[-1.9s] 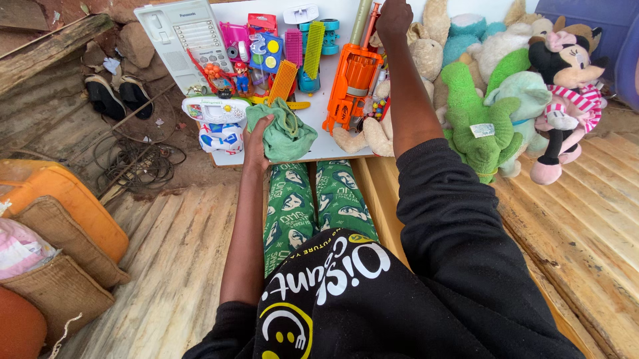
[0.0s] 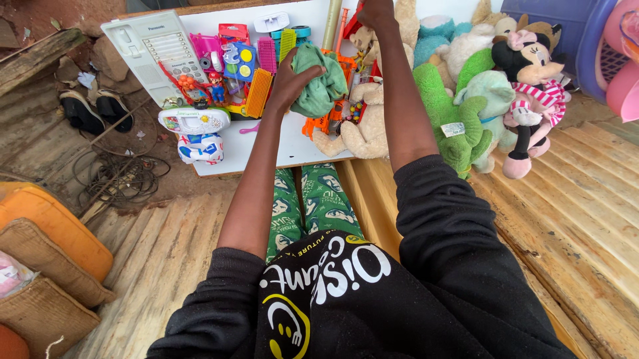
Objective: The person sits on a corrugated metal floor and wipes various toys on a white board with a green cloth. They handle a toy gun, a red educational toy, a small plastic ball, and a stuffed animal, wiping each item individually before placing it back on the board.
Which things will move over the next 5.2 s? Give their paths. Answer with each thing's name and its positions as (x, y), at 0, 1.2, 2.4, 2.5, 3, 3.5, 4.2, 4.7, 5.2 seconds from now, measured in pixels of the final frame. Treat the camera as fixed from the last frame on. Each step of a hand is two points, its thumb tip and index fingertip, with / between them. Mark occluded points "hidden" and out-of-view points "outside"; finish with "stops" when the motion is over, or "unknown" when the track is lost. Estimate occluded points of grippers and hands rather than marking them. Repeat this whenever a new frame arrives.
green cloth: (319, 82) (311, 171) (254, 197) (257, 170) (228, 210) (234, 184) (285, 188) (245, 152) (204, 157)
red plastic toy block: hidden (294, 107) (212, 150) (234, 149) (188, 178) (210, 167) (271, 162) (211, 141) (167, 155)
left hand: (323, 71)/(295, 49) (300, 120)/(308, 102) (194, 139)/(219, 125) (212, 140)/(235, 123) (175, 173)/(203, 146) (178, 163)/(214, 134) (264, 147)/(271, 155) (196, 125)/(210, 122) (147, 142)/(165, 134)

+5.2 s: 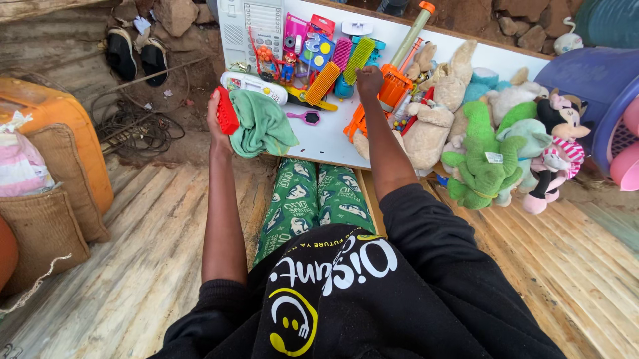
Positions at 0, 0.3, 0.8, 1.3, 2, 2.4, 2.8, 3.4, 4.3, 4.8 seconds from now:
green cloth: (260, 123) (259, 124) (252, 131) (276, 144) (320, 132) stops
red plastic toy block: (227, 111) (217, 113) (210, 121) (246, 127) (323, 98) (364, 45) (355, 46) (349, 43) (363, 44) (363, 44)
lime green brush: (358, 60) (361, 57) (310, 122) (305, 116) hidden hidden hidden hidden hidden hidden
left hand: (215, 93)/(230, 91) (211, 97)/(228, 96) (203, 106)/(221, 105) (243, 113)/(255, 114) (315, 84)/(319, 103) (306, 85)/(316, 99) (299, 89)/(310, 103) (298, 90)/(309, 101) (296, 92)/(309, 104) (316, 97)/(305, 90)
right hand: (355, 64)/(361, 69) (356, 68)/(363, 68) (317, 130)/(322, 122) (318, 120)/(321, 114) (331, 116)/(337, 94) (380, 59)/(377, 43) (374, 60)/(368, 43) (361, 58)/(361, 46) (334, 44)/(350, 37) (336, 44)/(351, 43)

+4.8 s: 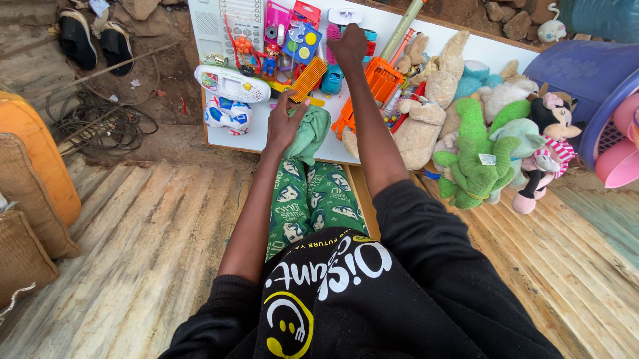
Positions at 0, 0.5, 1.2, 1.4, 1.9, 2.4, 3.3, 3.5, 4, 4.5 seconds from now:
green cloth: (310, 133) (311, 139) (306, 138) (307, 136) (306, 135) (302, 135) (279, 154) (293, 173) (330, 162) (284, 184)
red plastic toy block: (368, 48) (368, 48) (342, 48) (341, 47) (350, 48) stops
pink brush: (332, 42) (311, 98) (295, 96) (296, 94) (294, 94) (290, 95) (267, 113) (302, 135) (356, 139) (314, 185)
left hand: (308, 102)/(295, 92) (323, 112)/(311, 98) (312, 109)/(298, 95) (314, 107)/(299, 93) (311, 107)/(296, 92) (308, 107)/(292, 88) (284, 127)/(273, 105) (306, 152)/(295, 122) (333, 133)/(327, 116) (275, 164)/(291, 152)
right hand: (327, 40)/(343, 39) (316, 101)/(332, 84) (352, 66)/(355, 29) (346, 60)/(351, 35) (348, 52)/(351, 31) (351, 27)/(341, 10) (312, 117)/(313, 109) (303, 140)/(304, 129) (354, 143)/(355, 132) (312, 163)/(303, 181)

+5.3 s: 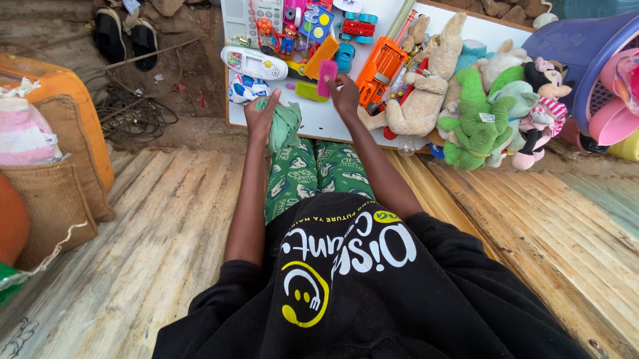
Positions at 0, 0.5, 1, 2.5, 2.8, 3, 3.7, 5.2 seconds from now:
green cloth: (283, 124) (272, 114) (270, 110) (344, 109) (352, 117) (354, 114) (338, 95) (368, 83)
pink brush: (326, 78) (305, 51) (296, 49) (300, 46) stops
small tan plush animal: (415, 34) (415, 34) (415, 34) hidden hidden hidden (415, 32) (425, 97)
left hand: (279, 91)/(279, 105) (266, 85)/(267, 92) (263, 84)/(264, 90) (344, 100)/(343, 95) (357, 108)/(354, 101) (359, 105)/(354, 99) (341, 86)/(335, 78) (377, 76)/(373, 64)
right hand: (322, 77)/(329, 84) (302, 49)/(312, 42) (297, 52)/(303, 48) (349, 117)/(367, 95) (367, 113)/(368, 101) (369, 100)/(365, 98) (412, 28)/(429, 20) (437, 104)/(441, 92)

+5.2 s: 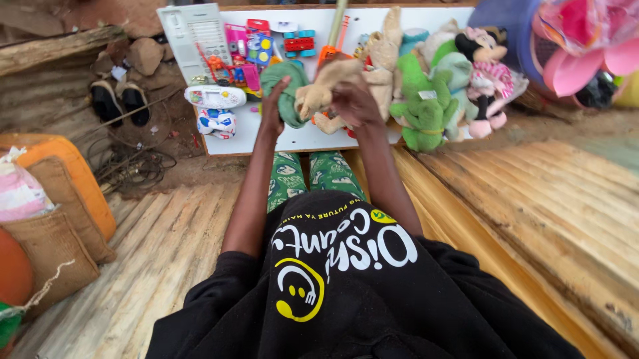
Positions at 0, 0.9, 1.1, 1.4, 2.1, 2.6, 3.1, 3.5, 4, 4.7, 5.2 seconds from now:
green cloth: (285, 90) (298, 105) (295, 107) (280, 105) (255, 113) (260, 108) (267, 105) (266, 105) (268, 105) (292, 123) (285, 149)
small tan plush animal: (327, 86) (454, 89) (457, 88) stops
yellow figurine on grey base: hidden hidden hidden hidden (349, 40) (349, 40) (349, 33) (349, 27) (349, 19) (308, 80) (282, 109)
left hand: (286, 80)/(287, 72) (291, 95)/(292, 87) (286, 95)/(288, 88) (268, 91)/(275, 86) (241, 100)/(250, 97) (248, 95)/(255, 93) (255, 92)/(260, 90) (254, 90)/(260, 89) (254, 92)/(259, 89) (283, 94)/(288, 86) (276, 124)/(283, 125)
right hand: (328, 88)/(328, 76) (450, 93)/(476, 93) (456, 92)/(482, 89) (384, 93)/(399, 82) (333, 71)/(342, 46) (339, 73)/(347, 60) (348, 32)/(350, 31) (353, 32)/(353, 30) (358, 25)/(363, 24) (308, 87)/(303, 83) (289, 112)/(304, 100)

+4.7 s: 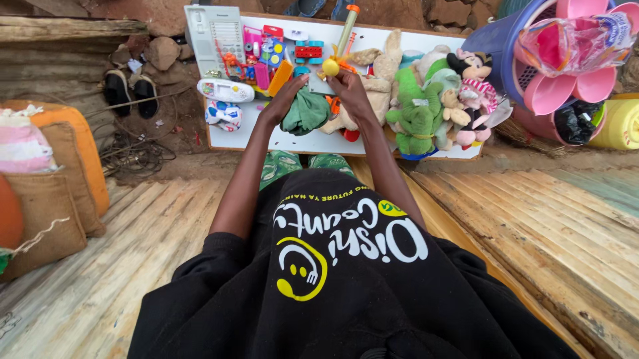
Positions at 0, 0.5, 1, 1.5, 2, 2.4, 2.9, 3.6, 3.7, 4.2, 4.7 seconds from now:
green cloth: (306, 111) (293, 135) (300, 144) (298, 98) (291, 96) (307, 87) (268, 134) (277, 130) (279, 133) (275, 128) (263, 118)
yellow figurine on grey base: (327, 73) (298, 97) (283, 104) (286, 101) (286, 120) (268, 93) (259, 101) (275, 104) (287, 105) (316, 84) (315, 62)
left hand: (303, 81)/(308, 77) (290, 109)/(295, 113) (282, 109)/(285, 106) (288, 107)/(283, 94) (279, 108)/(280, 98) (265, 96)/(264, 83) (255, 110)/(263, 106) (281, 116)/(273, 111) (286, 117)/(277, 111) (287, 118)/(279, 117) (273, 109)/(266, 109)
right hand: (326, 79)/(322, 76) (304, 101)/(319, 92) (295, 136)/(316, 121) (289, 105)/(311, 87) (298, 118)/(297, 77) (311, 81)/(314, 71) (266, 125)/(278, 107) (276, 106)/(285, 98) (280, 103)/(287, 94) (313, 90)/(317, 79) (311, 63)/(317, 56)

